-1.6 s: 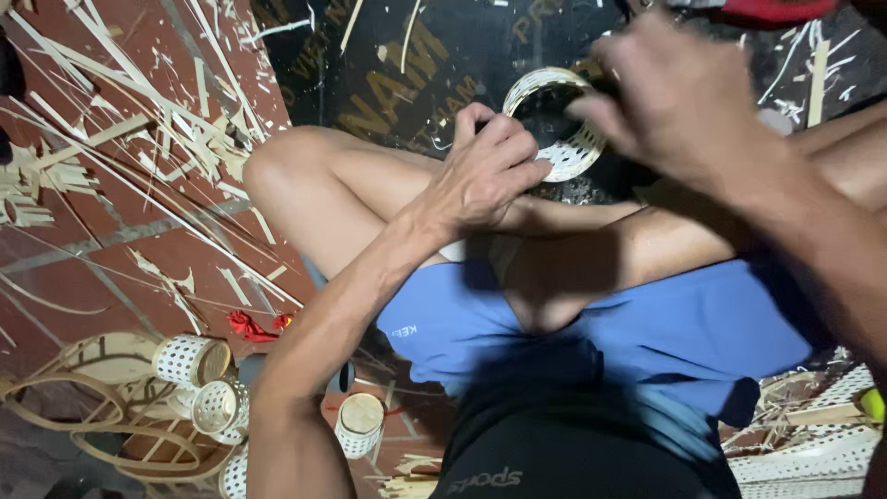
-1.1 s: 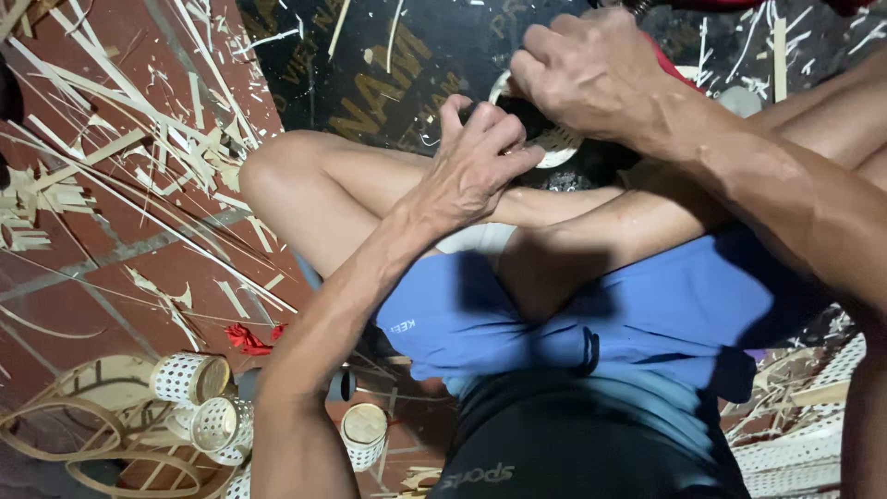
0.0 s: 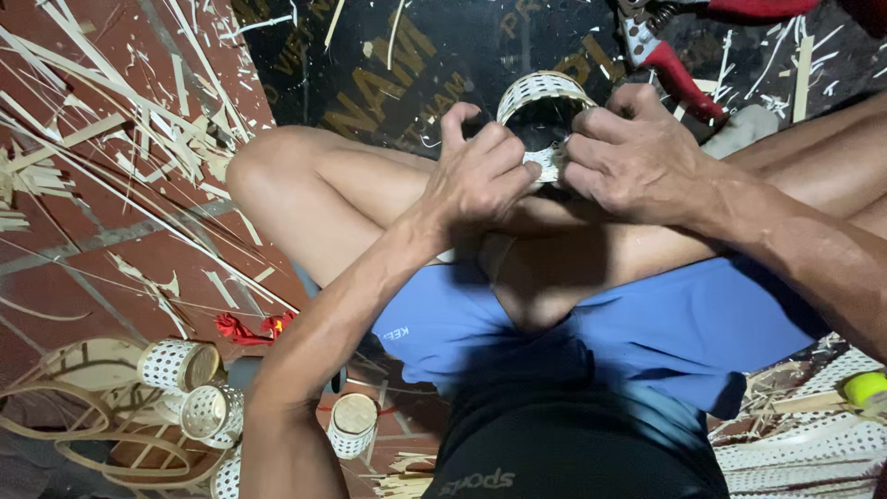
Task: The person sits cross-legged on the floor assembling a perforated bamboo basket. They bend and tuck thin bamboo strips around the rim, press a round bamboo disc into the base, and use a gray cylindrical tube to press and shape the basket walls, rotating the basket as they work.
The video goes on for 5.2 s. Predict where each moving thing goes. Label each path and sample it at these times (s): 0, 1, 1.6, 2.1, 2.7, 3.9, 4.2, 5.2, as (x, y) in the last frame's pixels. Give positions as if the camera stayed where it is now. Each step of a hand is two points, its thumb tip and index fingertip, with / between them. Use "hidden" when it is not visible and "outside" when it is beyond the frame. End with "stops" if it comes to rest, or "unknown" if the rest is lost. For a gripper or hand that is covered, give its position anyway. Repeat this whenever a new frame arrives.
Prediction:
perforated bamboo basket: (545, 122) (546, 110) (544, 115) (550, 115) (560, 121) (577, 141) (571, 149) (565, 154)
left hand: (526, 177)/(536, 167) (530, 177)/(526, 168) (529, 178)/(523, 171) (563, 203)/(525, 182) (507, 164)/(519, 151) (524, 197)/(538, 173) (548, 153)/(529, 111) (537, 172)/(512, 129)
right hand: (584, 179)/(587, 171) (584, 175)/(574, 144) (590, 170)/(595, 162) (590, 172)/(578, 163) (597, 186)/(574, 174) (606, 154)/(612, 109) (593, 120)/(622, 120) (619, 121)/(613, 99)

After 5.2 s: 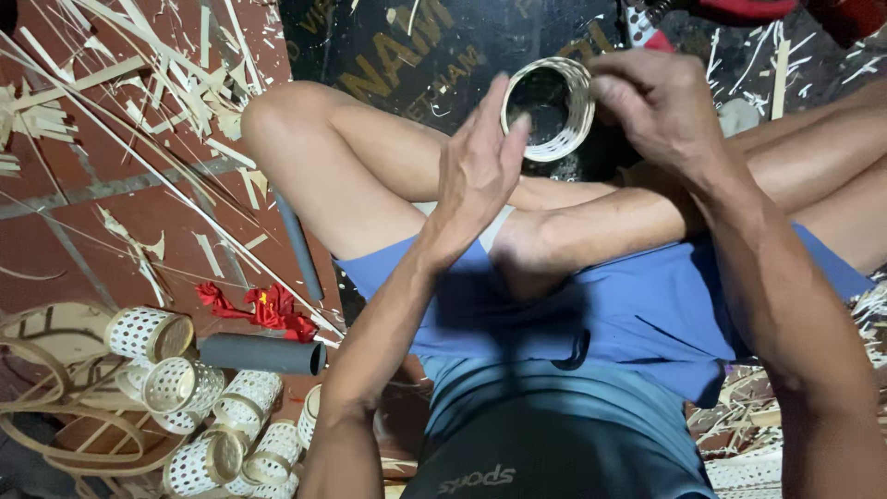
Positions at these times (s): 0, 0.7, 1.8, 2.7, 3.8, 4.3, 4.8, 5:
perforated bamboo basket: (549, 109) (561, 101) (544, 119) (546, 94) (517, 68) (505, 60) (523, 77) (532, 79)
round woven bamboo disc: hidden hidden hidden hidden hidden outside outside (550, 81)
left hand: (523, 120)/(503, 79) (530, 54)/(537, 41) (513, 79)/(518, 57) (518, 89)/(526, 31) (485, 42)/(481, 29) (471, 43)/(480, 28) (477, 50)/(480, 37) (486, 90)/(495, 72)
right hand: (598, 84)/(593, 65) (587, 55)/(597, 48) (585, 72)/(580, 56) (553, 53)/(574, 48) outside outside outside (594, 88)/(592, 75)

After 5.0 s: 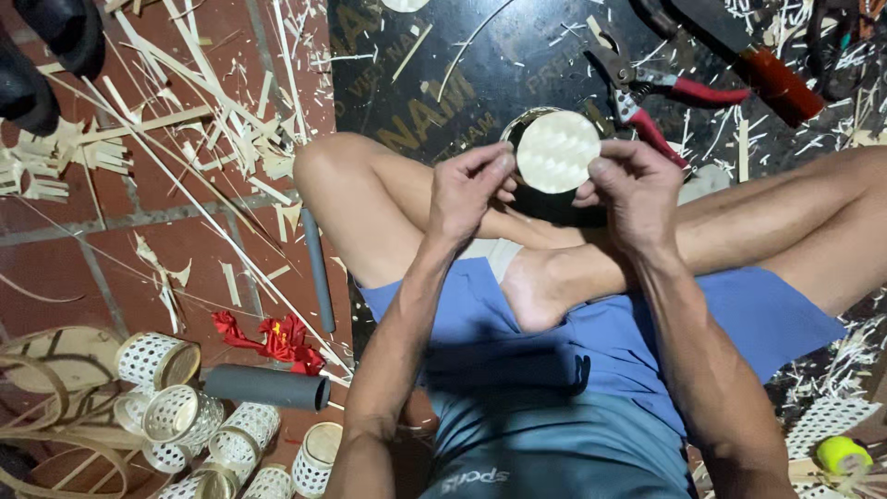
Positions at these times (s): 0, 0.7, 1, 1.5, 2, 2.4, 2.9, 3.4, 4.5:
perforated bamboo basket: (543, 150) (538, 155) (536, 150) (536, 147) (531, 143) (531, 143) (537, 134) (530, 131) (529, 137)
round woven bamboo disc: (559, 152) (538, 149) (536, 146) (536, 143) (531, 139) (531, 140) (536, 133) (530, 129) (527, 137)
left hand: (504, 157)/(512, 143) (505, 161)/(502, 150) (505, 158)/(501, 147) (504, 155)/(500, 146) (517, 170)/(492, 124) (514, 162)/(488, 114) (526, 169)/(487, 127) (528, 111)/(504, 85) (531, 110)/(529, 90)
right hand: (597, 160)/(594, 149) (573, 155)/(581, 149) (570, 152)/(583, 139) (569, 147)/(580, 128) (564, 137)/(572, 135) (541, 150)/(561, 117) (545, 134)/(561, 100) (548, 111)/(542, 84) (542, 96)/(532, 91)

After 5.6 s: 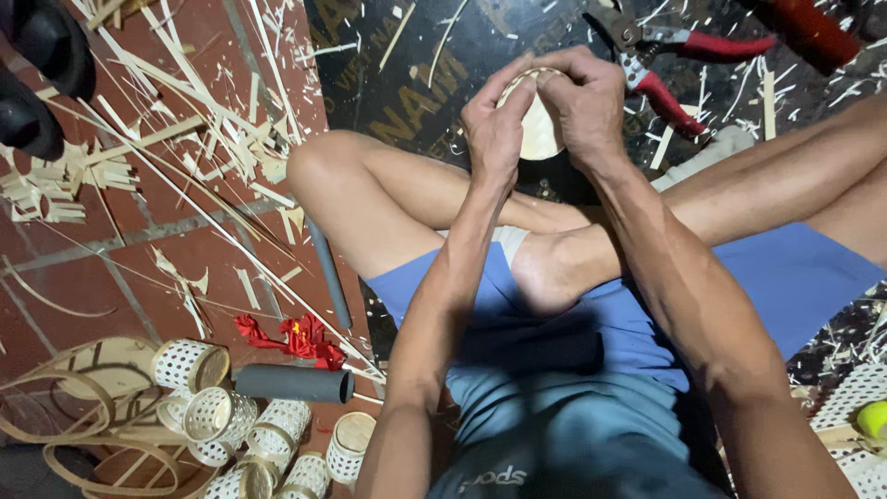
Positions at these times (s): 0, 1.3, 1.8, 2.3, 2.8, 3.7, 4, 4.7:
left hand: (529, 85)/(528, 59) (528, 153)/(511, 101) (519, 124)/(503, 94) (514, 127)/(512, 101) (513, 122)/(513, 100) (497, 110)/(499, 95) (509, 112)/(506, 90) (490, 63)/(482, 51)
right hand: (542, 77)/(534, 69) (598, 106)/(585, 89) (601, 99)/(595, 92) (597, 96)/(590, 100) (595, 97)/(588, 100) (590, 107)/(589, 116) (583, 108)/(585, 105) (581, 81)/(580, 82)

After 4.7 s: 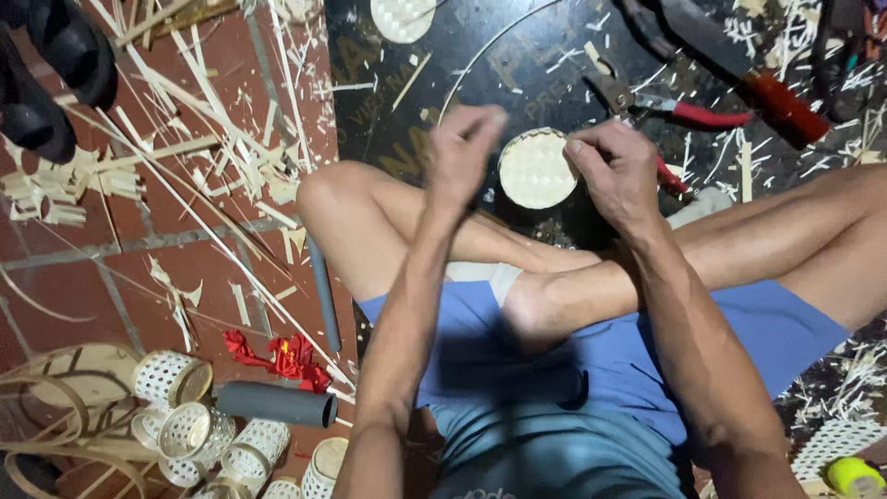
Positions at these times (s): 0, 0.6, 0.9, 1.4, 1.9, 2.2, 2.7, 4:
perforated bamboo basket: (538, 169) (540, 173) (540, 173) (540, 173) (539, 217) (538, 230) (546, 156) (542, 132)
round woven bamboo disc: (538, 169) (540, 171) (540, 171) (540, 171) (538, 231) (546, 272) hidden hidden
thin curved bamboo strip: (489, 44) (594, 133) (597, 197) (592, 184) (566, 237) (550, 270) (560, 213) (563, 179)
left hand: (495, 120)/(489, 108) (470, 163)/(468, 158) (466, 189)/(467, 178) (440, 153)/(455, 136) (526, 189)/(524, 177) (530, 263)/(529, 244) (529, 197)/(530, 194) (528, 177)/(528, 164)
right hand: (577, 144)/(576, 144) (698, 84)/(690, 58) (712, 132)/(702, 113) (728, 115)/(725, 105) (568, 208)/(573, 193) (567, 262)/(576, 242) (573, 196)/(574, 187) (573, 178)/(588, 156)

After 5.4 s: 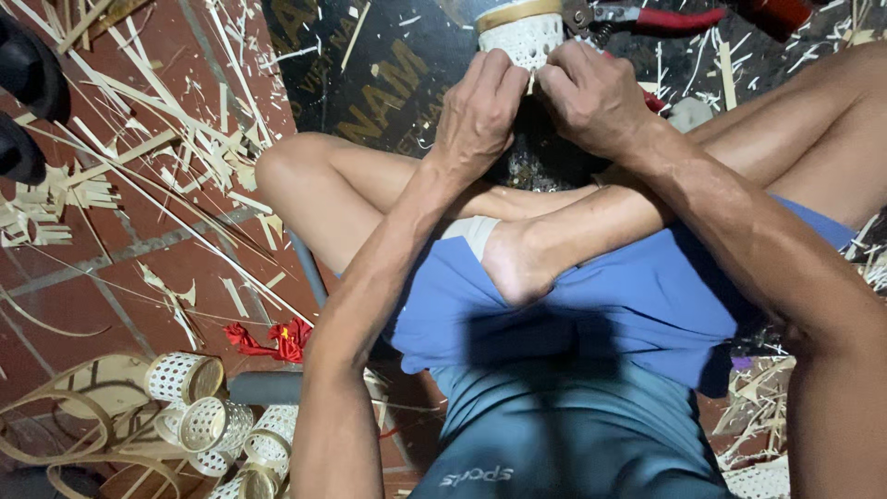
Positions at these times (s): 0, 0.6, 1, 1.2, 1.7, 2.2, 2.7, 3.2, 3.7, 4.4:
perforated bamboo basket: (523, 36) (494, 48) (481, 52) (478, 50) (481, 53) (482, 53) (514, 47) (537, 46) (520, 42) (543, 35)
thin curved bamboo strip: (532, 80) (514, 86) (497, 92) (494, 91) (493, 86) (492, 80) (516, 91) (533, 93) (531, 80) (549, 83)
left hand: (510, 94)/(515, 86) (495, 103)/(494, 85) (494, 103)/(484, 89) (489, 101)/(484, 87) (483, 101)/(486, 93) (474, 102)/(461, 85) (496, 105)/(497, 82) (519, 94)/(521, 84) (498, 101)/(491, 84) (525, 95)/(524, 79)
right hand: (543, 91)/(547, 77) (529, 84)/(541, 76) (516, 84)/(519, 80) (515, 88)/(512, 80) (517, 88)/(521, 86) (529, 76)/(540, 67) (532, 83)/(548, 78) (550, 90)/(565, 88) (553, 101)/(576, 70) (573, 75)/(584, 69)

